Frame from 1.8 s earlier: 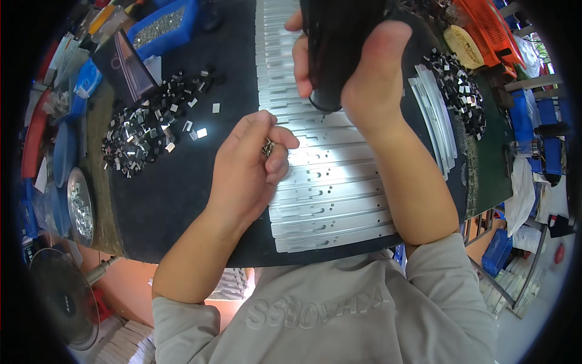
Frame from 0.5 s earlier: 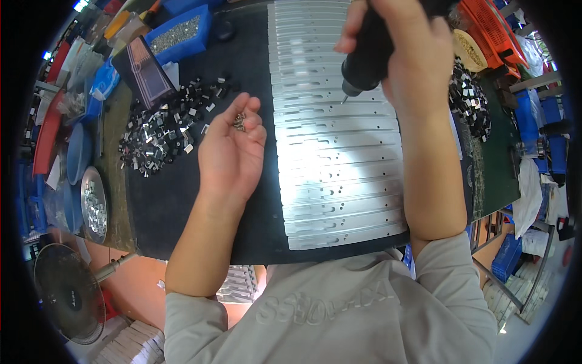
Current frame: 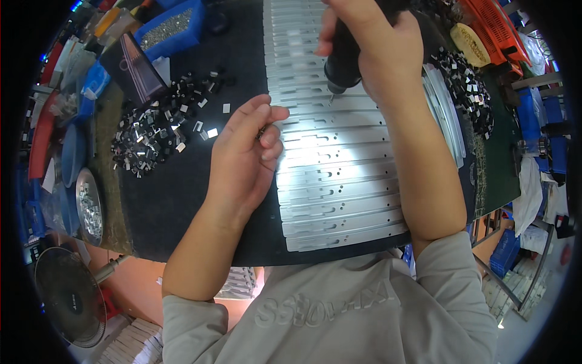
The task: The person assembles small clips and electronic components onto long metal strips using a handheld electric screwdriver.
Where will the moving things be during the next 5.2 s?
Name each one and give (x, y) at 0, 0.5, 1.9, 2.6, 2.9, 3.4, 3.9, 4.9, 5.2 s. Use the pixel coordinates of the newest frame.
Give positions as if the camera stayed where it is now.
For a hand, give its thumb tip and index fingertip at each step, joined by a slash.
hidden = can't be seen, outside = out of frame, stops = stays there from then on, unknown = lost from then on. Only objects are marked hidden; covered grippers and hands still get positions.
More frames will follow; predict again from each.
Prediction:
black and yellow electric screwdriver: (350, 41) (335, 62) (351, 24) (342, 25) outside (464, 24) outside outside outside
left hand: (261, 109)/(268, 100) (278, 111)/(281, 109) (266, 113)/(279, 104) (281, 114)/(289, 109) (278, 115)/(284, 107) (276, 115)/(295, 123) (254, 110)/(285, 100) (268, 115)/(280, 104) (263, 109)/(277, 110)
right hand: outside/(328, 12) (300, 15)/(304, 33) outside outside/(297, 4) outside (502, 6)/outside unknown

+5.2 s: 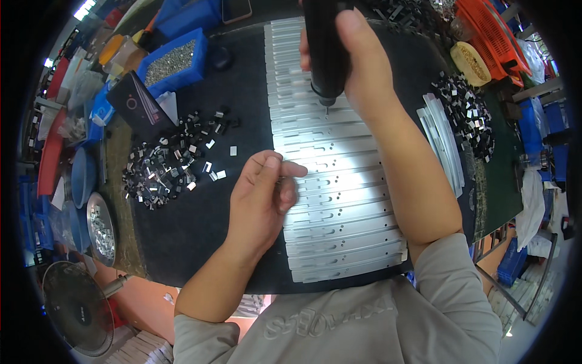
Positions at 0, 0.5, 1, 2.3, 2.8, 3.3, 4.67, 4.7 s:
black and yellow electric screwdriver: (327, 44) (342, 46) (337, 52) (388, 76) (382, 67) (334, 24) (377, 50) (373, 47)
left hand: (269, 158)/(282, 158) (274, 159)/(284, 160) (282, 164)/(290, 156) (269, 158)/(286, 171) (269, 157)/(298, 171) (264, 158)/(279, 151) (272, 150)/(283, 147) (272, 150)/(285, 148)
right hand: (342, 4)/(308, 20) (374, 13)/(321, 23) (366, 9)/(306, 27) (486, 23)/outside (479, 3)/outside outside/(311, 12) (455, 9)/outside (460, 17)/outside

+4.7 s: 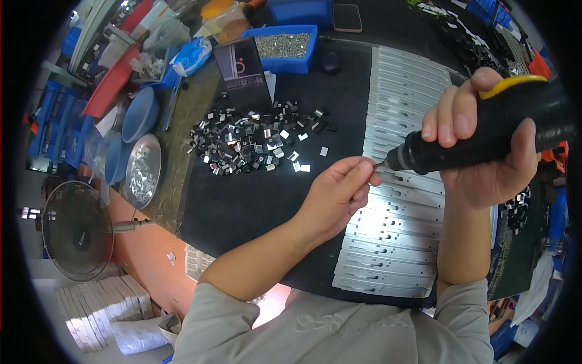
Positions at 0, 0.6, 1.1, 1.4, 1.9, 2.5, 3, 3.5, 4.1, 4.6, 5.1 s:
black and yellow electric screwdriver: (488, 129) (463, 66) (445, 71) (439, 69) (435, 70) (471, 96) (470, 80) (445, 58) (434, 59) (436, 56) (460, 79)
left hand: (364, 164)/(373, 165) (335, 155)/(348, 150) (347, 161)/(355, 158) (349, 161)/(356, 159) (354, 162)/(359, 162) (346, 156)/(358, 157) (338, 152)/(361, 155) (340, 154)/(350, 152) (342, 154)/(348, 155) (350, 161)/(356, 156) (341, 153)/(351, 157)
right hand: (536, 129)/(469, 65) (451, 39)/(446, 42) (434, 46)/(428, 48) (421, 52)/(420, 56) (416, 52)/(416, 54) (529, 57)/(462, 35) (507, 46)/(453, 31) (433, 35)/(428, 44) (413, 39)/(414, 45) (417, 41)/(417, 45) (504, 36)/(440, 28)

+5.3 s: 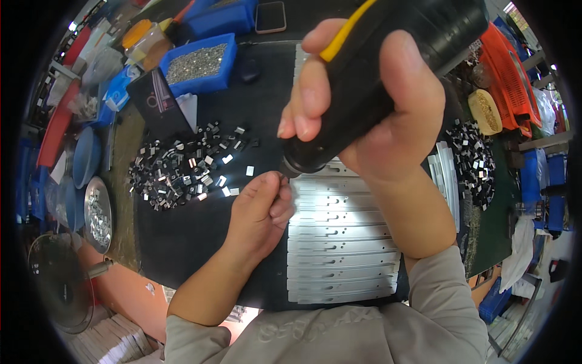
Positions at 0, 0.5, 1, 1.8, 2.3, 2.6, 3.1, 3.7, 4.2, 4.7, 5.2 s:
black and yellow electric screwdriver: (364, 84) (382, 28) (368, 38) (349, 47) (513, 187) (473, 361) outside (426, 357) (416, 358) (440, 343) (428, 358)
handful of small silver screws: hidden (281, 200) (281, 202) hidden hidden hidden hidden hidden (329, 313) stops
left hand: (269, 174)/(283, 181) (277, 187)/(292, 170) (277, 183)/(288, 175) (279, 185)/(287, 176) (300, 202)/(309, 194) (352, 295)/(362, 289) (356, 329)/(367, 326) (335, 308)/(344, 297) (350, 314)/(355, 304) (351, 315)/(357, 310) (357, 315)/(364, 312)
right hand: (418, 30)/(305, 32) outside/(368, 7) (356, 6)/(355, 18) (324, 10)/(327, 21) unknown

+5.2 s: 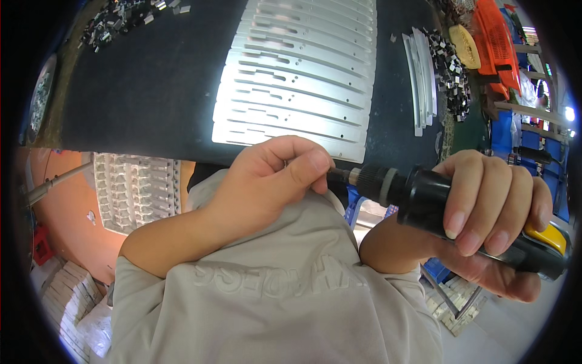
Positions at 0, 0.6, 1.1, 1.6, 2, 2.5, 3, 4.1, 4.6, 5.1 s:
black and yellow electric screwdriver: (464, 218) (467, 173) (466, 160) (474, 182) (474, 229) (461, 232) (483, 173) (456, 127) (494, 130) (475, 130)
handful of small silver screws: (275, 152) (276, 147) (285, 144) hidden hidden hidden (272, 139) hidden hidden hidden
left hand: (317, 156)/(325, 164) (276, 115)/(297, 103) (281, 110)/(304, 102) (299, 137)/(313, 148) (308, 153)/(324, 144) (307, 147)/(319, 158) (260, 107)/(296, 108) (328, 46)/(341, 52) (342, 57)/(340, 67) (344, 61)/(322, 74)
right hand: (517, 300)/(539, 220) (504, 255)/(468, 108) (493, 239)/(447, 94) (534, 268)/(548, 172) (511, 321)/(544, 249) (504, 325)/(538, 249) (536, 265)/(522, 124) (468, 235)/(441, 100) unknown

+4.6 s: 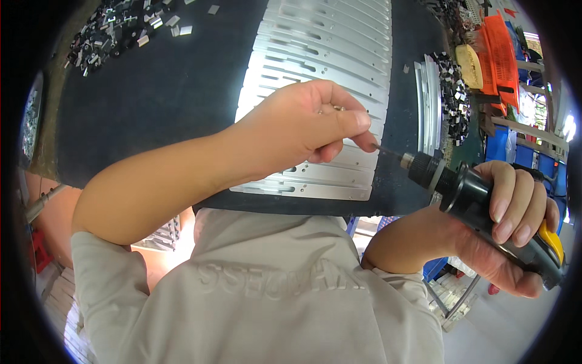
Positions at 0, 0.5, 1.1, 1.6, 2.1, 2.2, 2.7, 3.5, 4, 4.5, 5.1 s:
black and yellow electric screwdriver: (491, 217) (475, 224) (478, 200) (470, 177) (468, 179) (466, 187) (489, 197) (478, 157) (479, 159) (496, 173) (501, 194)
handful of small silver screws: hidden hidden (311, 111) hidden hidden hidden hidden (311, 109) (311, 110) (321, 119) hidden
left hand: (369, 120)/(362, 122) (371, 127)/(347, 136) (334, 88)/(349, 94) (338, 91)/(351, 95) (338, 90)/(351, 94) (338, 90)/(346, 95) (366, 120)/(359, 123) (333, 78)/(352, 82) (337, 69)/(354, 90) (336, 53)/(374, 104) (365, 112)/(368, 114)
right hand: (526, 298)/(551, 225) (507, 317)/(539, 245) (507, 266)/(505, 165) (510, 246)/(489, 138) (493, 263)/(483, 142) (482, 272)/(481, 149) (530, 283)/(550, 205) (524, 206)/(492, 105) (502, 217)/(471, 103) (544, 278)/(567, 157) (540, 282)/(554, 189)

